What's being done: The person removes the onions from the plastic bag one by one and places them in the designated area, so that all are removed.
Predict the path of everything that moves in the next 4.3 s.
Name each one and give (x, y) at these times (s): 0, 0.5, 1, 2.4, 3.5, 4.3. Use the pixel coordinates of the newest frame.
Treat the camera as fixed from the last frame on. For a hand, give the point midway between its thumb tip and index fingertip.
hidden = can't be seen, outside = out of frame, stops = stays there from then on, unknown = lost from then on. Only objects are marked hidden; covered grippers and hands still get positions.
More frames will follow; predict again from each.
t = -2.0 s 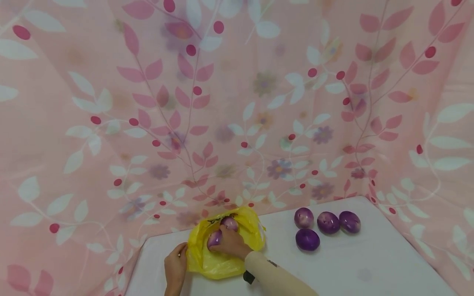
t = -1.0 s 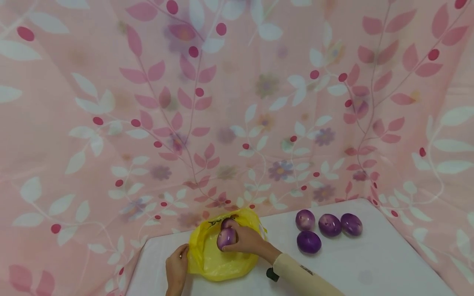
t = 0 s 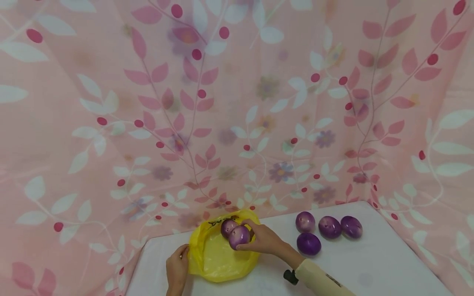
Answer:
purple onion: (240, 238) (249, 239) (264, 237) (306, 229) (330, 240) (335, 248)
right hand: (238, 238) (248, 239) (263, 237) (307, 230) (332, 240) (335, 247)

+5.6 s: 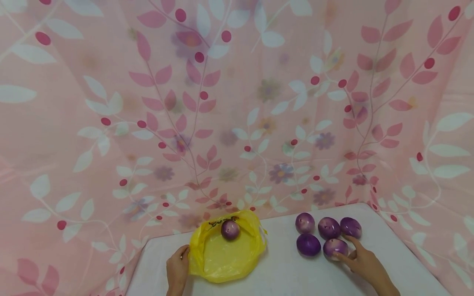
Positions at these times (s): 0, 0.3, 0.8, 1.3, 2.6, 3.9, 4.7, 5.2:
right hand: (340, 247) (340, 247) (334, 242) (316, 238) (278, 232) (247, 231) (236, 233) (232, 234)

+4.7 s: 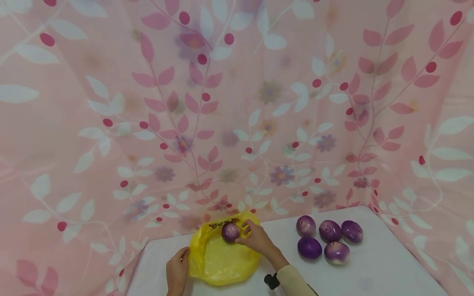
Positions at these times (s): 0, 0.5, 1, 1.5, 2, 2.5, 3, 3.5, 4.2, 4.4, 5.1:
right hand: (237, 235) (232, 236) (229, 234) (228, 232) (226, 232) (228, 230) (227, 230) (226, 233) (224, 237) stops

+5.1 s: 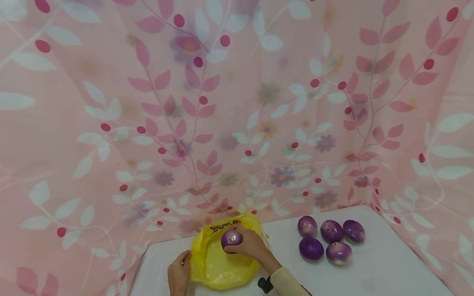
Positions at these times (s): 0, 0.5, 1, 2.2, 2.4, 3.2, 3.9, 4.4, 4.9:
purple onion: (232, 240) (238, 237) (248, 234) (274, 231) (278, 232) (297, 234) (314, 234) (328, 235) (345, 238)
right hand: (227, 241) (233, 238) (243, 234) (268, 231) (273, 231) (291, 232) (307, 231) (322, 233) (341, 235)

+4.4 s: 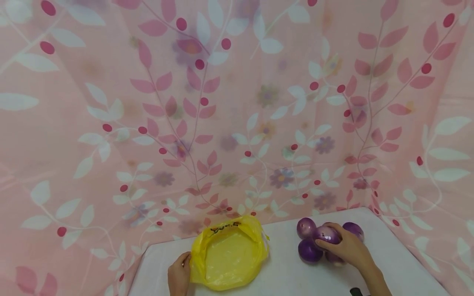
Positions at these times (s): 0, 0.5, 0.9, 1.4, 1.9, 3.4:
purple onion: (327, 237) (343, 240) (353, 242) (363, 246) (368, 252) (365, 258)
right hand: (321, 234) (340, 237) (350, 239) (360, 243) (366, 248) (369, 258)

